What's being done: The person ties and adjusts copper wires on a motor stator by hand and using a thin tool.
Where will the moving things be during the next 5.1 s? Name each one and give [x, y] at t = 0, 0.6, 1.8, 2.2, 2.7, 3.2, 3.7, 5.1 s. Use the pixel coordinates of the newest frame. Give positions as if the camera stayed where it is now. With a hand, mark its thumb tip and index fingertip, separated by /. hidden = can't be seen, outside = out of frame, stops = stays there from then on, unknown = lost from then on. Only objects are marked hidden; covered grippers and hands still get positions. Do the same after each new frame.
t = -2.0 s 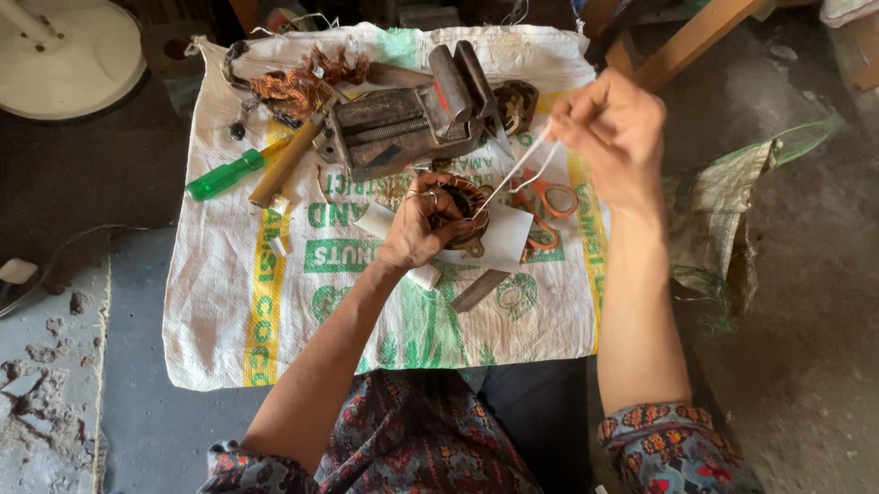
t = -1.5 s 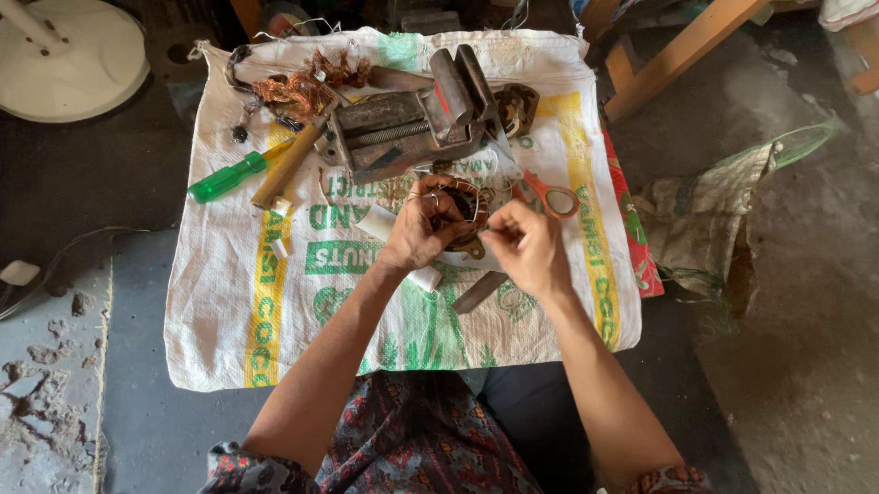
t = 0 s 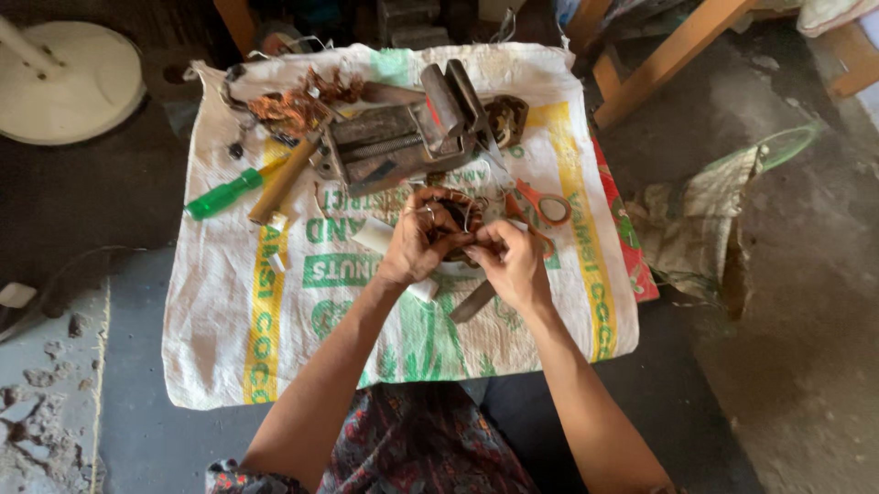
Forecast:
right hand: [470, 246]/[479, 241] [467, 241]/[471, 240] [475, 222]/[464, 214] [482, 226]/[479, 226] [482, 223]/[484, 223] [475, 242]/[482, 250] [462, 224]/[485, 217] [477, 213]/[483, 237]

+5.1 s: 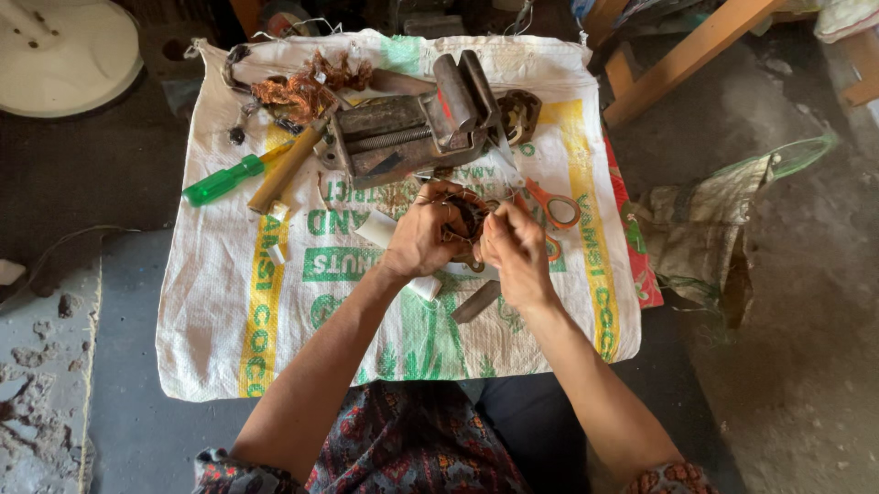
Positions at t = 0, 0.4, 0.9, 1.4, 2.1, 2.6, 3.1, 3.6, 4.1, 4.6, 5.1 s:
white binding string: [482, 226] [479, 226] [486, 221] [487, 239] [480, 231] [472, 238] [485, 240] [490, 229] [485, 231] [478, 263] [491, 247]
right hand: [491, 215]/[496, 240] [482, 176]/[490, 197] [473, 156]/[487, 177] [491, 171]/[496, 196] [489, 169]/[493, 195] [487, 216]/[490, 242] [500, 171]/[500, 195] [509, 171]/[510, 191] [515, 202]/[516, 221] [474, 279]/[484, 292] [543, 218]/[536, 224]

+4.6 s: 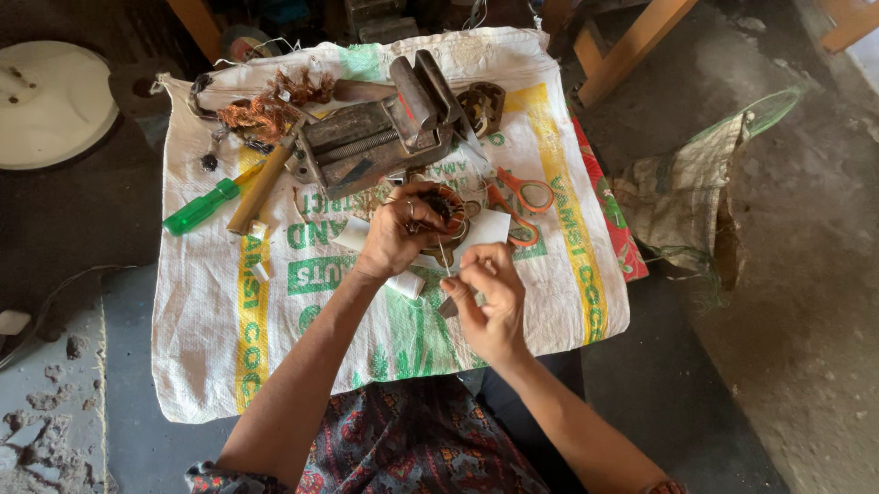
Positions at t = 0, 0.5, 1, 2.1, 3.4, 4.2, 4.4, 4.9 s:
white binding string: [445, 261] [461, 243] [462, 242] [509, 240] [504, 244] [469, 270] [473, 261] [474, 260]
right hand: [442, 277]/[455, 289] [507, 209]/[501, 215] [481, 178]/[470, 177] [535, 226]/[532, 227] [530, 223]/[531, 227] [487, 269]/[491, 277] [488, 263]/[490, 269] [491, 255]/[495, 263]

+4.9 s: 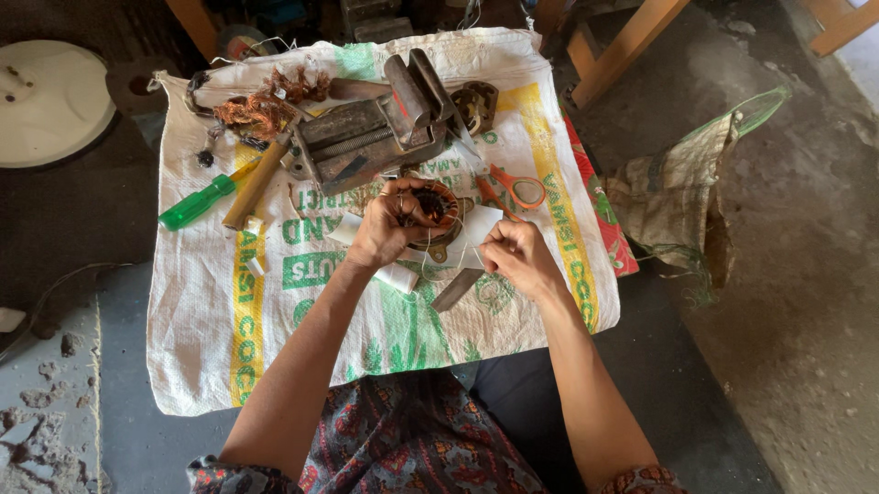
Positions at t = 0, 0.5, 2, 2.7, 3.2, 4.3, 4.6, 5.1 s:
white binding string: [467, 252] [470, 251] [472, 239] [469, 237] [440, 249] [437, 240] [444, 218] [423, 204]
right hand: [484, 247]/[488, 255] [487, 242]/[494, 251] [506, 233]/[510, 236] [495, 232]/[500, 235] [450, 254]/[458, 252] [447, 192]/[427, 188] [470, 171]/[462, 156] [437, 174]/[434, 167]

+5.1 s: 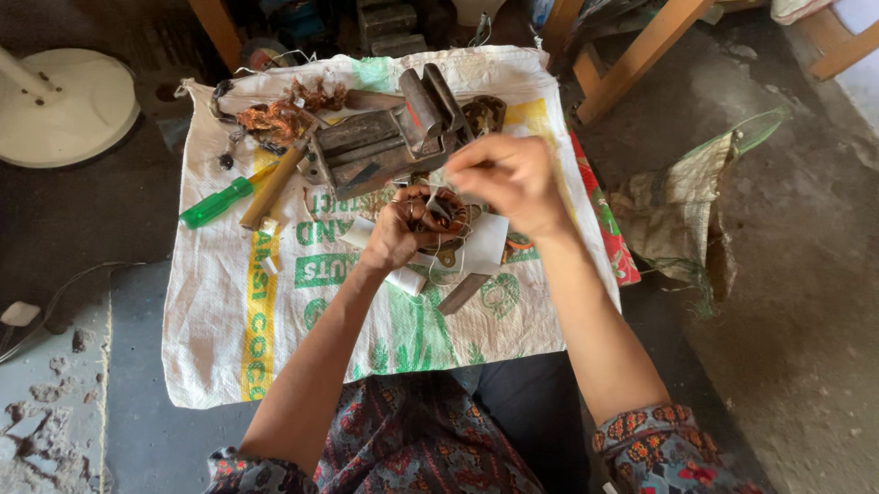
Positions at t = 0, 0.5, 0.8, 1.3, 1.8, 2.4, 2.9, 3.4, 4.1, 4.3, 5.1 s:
white binding string: [439, 206] [477, 193] [462, 232] [460, 223] [464, 226] [458, 230] [466, 224] [446, 253] [460, 230] [457, 234] [467, 240]
right hand: [454, 179]/[452, 172] [540, 118]/[555, 118] [507, 182]/[500, 164] [487, 216]/[473, 203] [492, 214]/[482, 209] [477, 217]/[471, 212] [487, 228]/[491, 225] [419, 289]/[417, 267] [446, 262]/[462, 232] [451, 259]/[465, 227] [481, 237]/[485, 229]

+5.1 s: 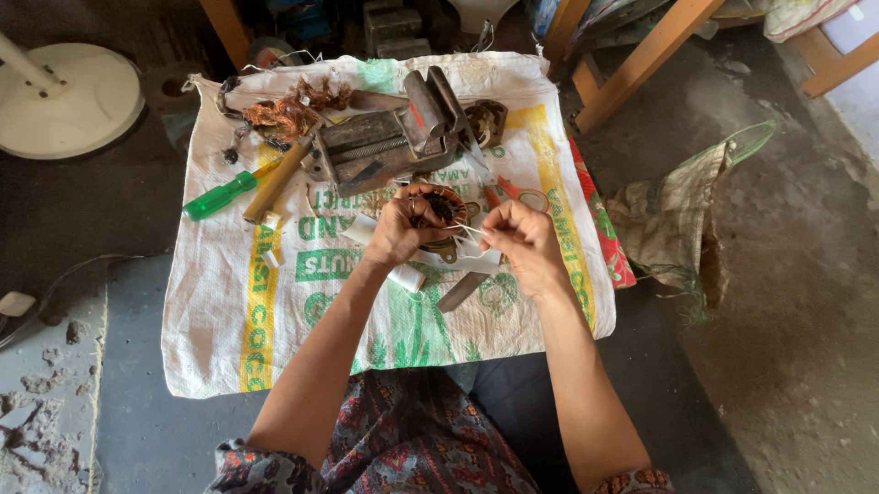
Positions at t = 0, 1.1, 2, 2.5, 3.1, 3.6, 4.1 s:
white binding string: [470, 236] [479, 229] [478, 240] [477, 235] [487, 230] [476, 240] [487, 231]
right hand: [483, 234]/[487, 226] [502, 218]/[502, 214] [507, 240]/[495, 242] [497, 240]/[500, 237] [524, 218]/[525, 218] [504, 224]/[510, 221] [529, 218]/[528, 211]

